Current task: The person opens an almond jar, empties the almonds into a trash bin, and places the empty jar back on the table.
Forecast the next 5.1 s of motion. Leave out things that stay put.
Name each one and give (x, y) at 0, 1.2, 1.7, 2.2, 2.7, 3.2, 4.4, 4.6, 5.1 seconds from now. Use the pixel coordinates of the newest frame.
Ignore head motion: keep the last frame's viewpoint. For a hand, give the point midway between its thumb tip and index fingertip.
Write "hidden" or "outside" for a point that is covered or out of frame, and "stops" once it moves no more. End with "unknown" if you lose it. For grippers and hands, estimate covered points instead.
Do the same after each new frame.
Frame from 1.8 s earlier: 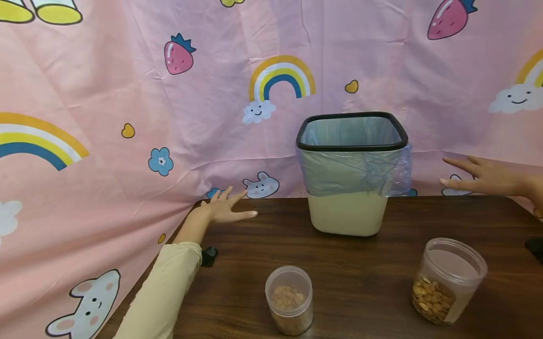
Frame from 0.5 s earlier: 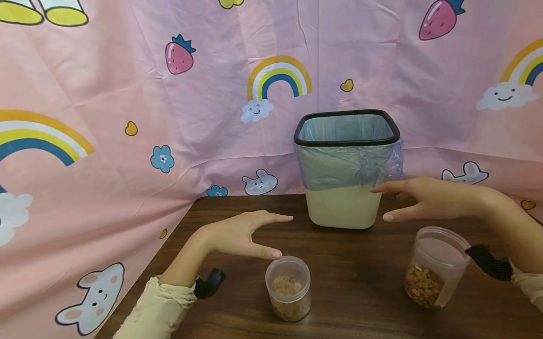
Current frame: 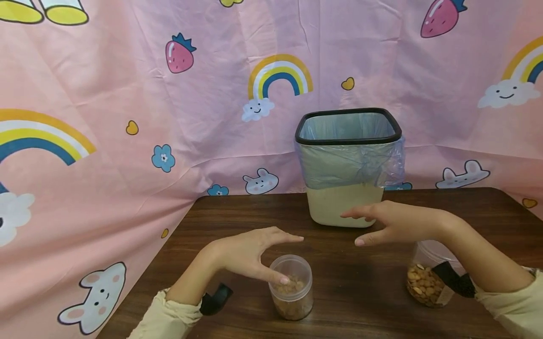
short clear plastic almond jar: (292, 289) (291, 289) (292, 289) (299, 286) (306, 273) (318, 253) (333, 243) stops
round clear plastic lid: (290, 276) (290, 277) (291, 276) (295, 273) (298, 263) (301, 247) (315, 237) stops
left hand: (288, 259) (290, 280) (291, 280) (295, 275) (298, 266) (301, 245) (311, 238) (311, 238) (310, 232)
right hand: (338, 228) (302, 277) (295, 277) (300, 275) (308, 260) (308, 250) (323, 240) stops

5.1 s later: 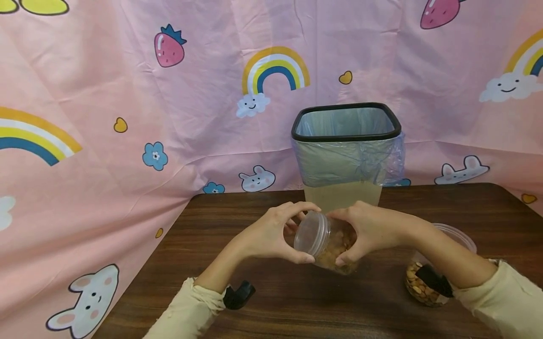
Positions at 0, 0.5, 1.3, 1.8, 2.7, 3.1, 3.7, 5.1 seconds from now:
short clear plastic almond jar: (329, 243) (334, 234) (335, 233) (335, 233) (335, 231) (336, 233) (337, 234) (343, 227)
round clear plastic lid: (311, 235) (315, 228) (316, 226) (316, 226) (317, 225) (317, 227) (316, 228) (294, 254)
left hand: (308, 234) (309, 231) (309, 223) (309, 224) (308, 219) (310, 225) (312, 223) (286, 247)
right hand: (320, 241) (325, 236) (325, 235) (327, 234) (326, 233) (327, 234) (326, 234) (334, 227)

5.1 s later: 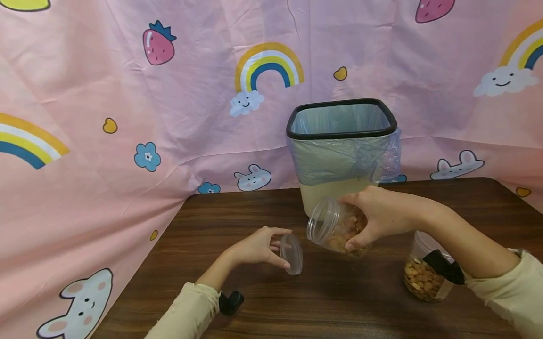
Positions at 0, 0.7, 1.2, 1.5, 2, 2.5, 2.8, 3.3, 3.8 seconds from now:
short clear plastic almond jar: (339, 227) (343, 227) (347, 225) (350, 222) (363, 197) (386, 156) (394, 131) (403, 110) (409, 101)
round clear plastic lid: (291, 254) (284, 264) stops
left hand: (282, 247) (269, 261) (268, 266) (268, 264) (271, 228) (275, 178) (277, 154) (283, 129) (288, 130)
right hand: (331, 227) (336, 226) (339, 226) (343, 224) (356, 199) (381, 152) (388, 131) (399, 104) (402, 95)

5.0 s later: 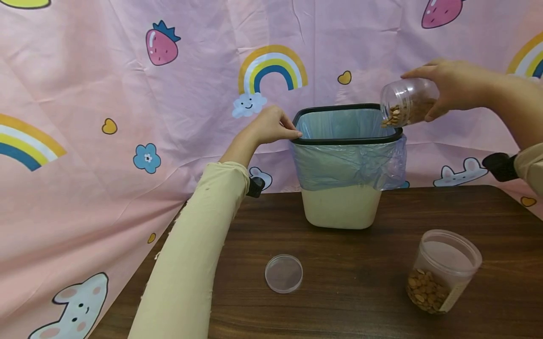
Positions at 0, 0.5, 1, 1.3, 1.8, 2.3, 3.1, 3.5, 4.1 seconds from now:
short clear plastic almond jar: (410, 102) (405, 102) (401, 104) (398, 104) (401, 103) (399, 97) (396, 91) (393, 102) (429, 103)
right hand: (406, 98) (403, 98) (397, 99) (395, 99) (398, 98) (395, 90) (386, 83) (386, 92) (435, 105)

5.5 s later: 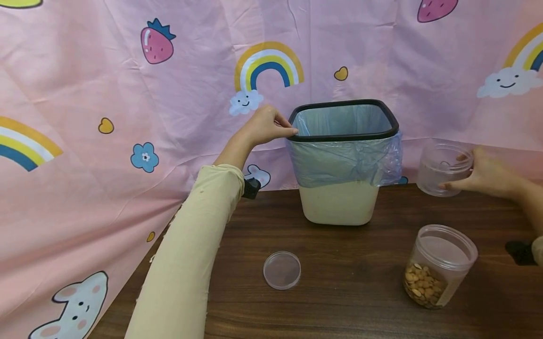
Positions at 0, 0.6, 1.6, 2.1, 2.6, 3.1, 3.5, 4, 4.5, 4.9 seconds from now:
short clear plastic almond jar: (444, 169) (441, 198) (438, 207) (438, 209) (445, 213) stops
left hand: (286, 134) (286, 133) (287, 133) (286, 133) (283, 137) (290, 162) (328, 190) (381, 217) (407, 233) (413, 238)
right hand: (436, 166) (436, 193) (437, 215) (438, 216) (457, 215) (480, 226) (476, 237) (465, 249) (445, 252) (434, 257)

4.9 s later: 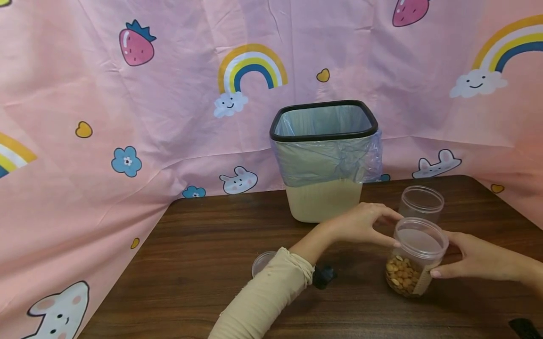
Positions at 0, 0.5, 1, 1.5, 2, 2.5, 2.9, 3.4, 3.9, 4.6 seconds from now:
tall labeled almond jar with lid: (415, 257) (410, 247) (406, 243) (402, 237) (402, 229) (401, 226) (399, 224) stops
left hand: (394, 233) (385, 227) (383, 224) (375, 225) (369, 215) (366, 211) (358, 201) (355, 204) (357, 206) (355, 209)
right hand: (414, 251) (407, 242) (396, 244) (391, 230) (384, 226) (384, 220) (381, 219) (379, 219) stops

